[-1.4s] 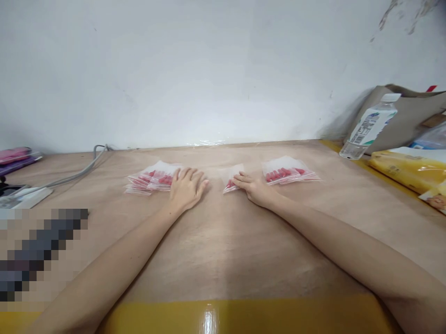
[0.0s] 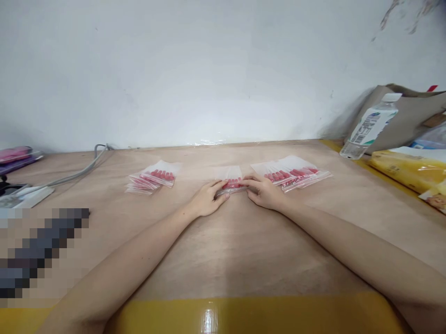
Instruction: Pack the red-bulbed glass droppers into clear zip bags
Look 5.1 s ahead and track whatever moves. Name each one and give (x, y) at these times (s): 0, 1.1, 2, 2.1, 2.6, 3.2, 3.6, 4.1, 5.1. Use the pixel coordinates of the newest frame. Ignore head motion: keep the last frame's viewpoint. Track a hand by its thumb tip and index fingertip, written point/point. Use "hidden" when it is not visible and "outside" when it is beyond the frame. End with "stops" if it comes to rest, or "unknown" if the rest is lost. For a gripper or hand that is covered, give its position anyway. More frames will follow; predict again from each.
clear zip bag of red-bulbed droppers: (229, 180) (228, 179) (228, 180) (228, 179) (237, 175) (273, 164) (279, 173) stops
clear zip bag of red-bulbed droppers: (164, 173) (164, 173) (164, 173) (164, 173) (165, 173) (186, 178) (224, 186) (222, 182) (226, 181)
left hand: (229, 194)/(230, 181) (240, 188)/(240, 191) (216, 186)/(213, 192) (216, 187)/(213, 193) (184, 180)/(186, 168) (205, 184)/(208, 179) (228, 206)/(226, 184) (227, 196)/(230, 185) (237, 194)/(240, 193)
right hand: (251, 189)/(236, 184) (242, 189)/(241, 192) (244, 189)/(245, 193) (245, 188)/(245, 192) (250, 181)/(244, 181) (290, 168)/(289, 169) (273, 178)/(274, 181) (243, 192)/(232, 189) (242, 191)/(242, 194)

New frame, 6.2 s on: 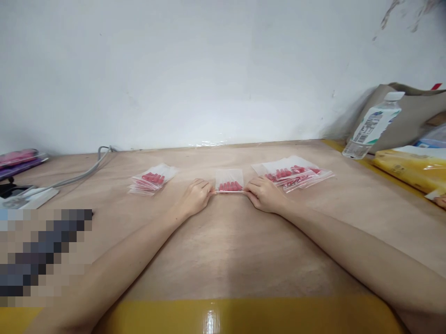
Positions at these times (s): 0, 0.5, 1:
clear zip bag of red-bulbed droppers: (229, 182) (233, 177) (270, 162)
left hand: (216, 190)/(212, 195) (188, 182)/(193, 172) (155, 184)/(161, 178)
right hand: (247, 191)/(246, 195) (247, 184)/(243, 185) (286, 166)/(283, 164)

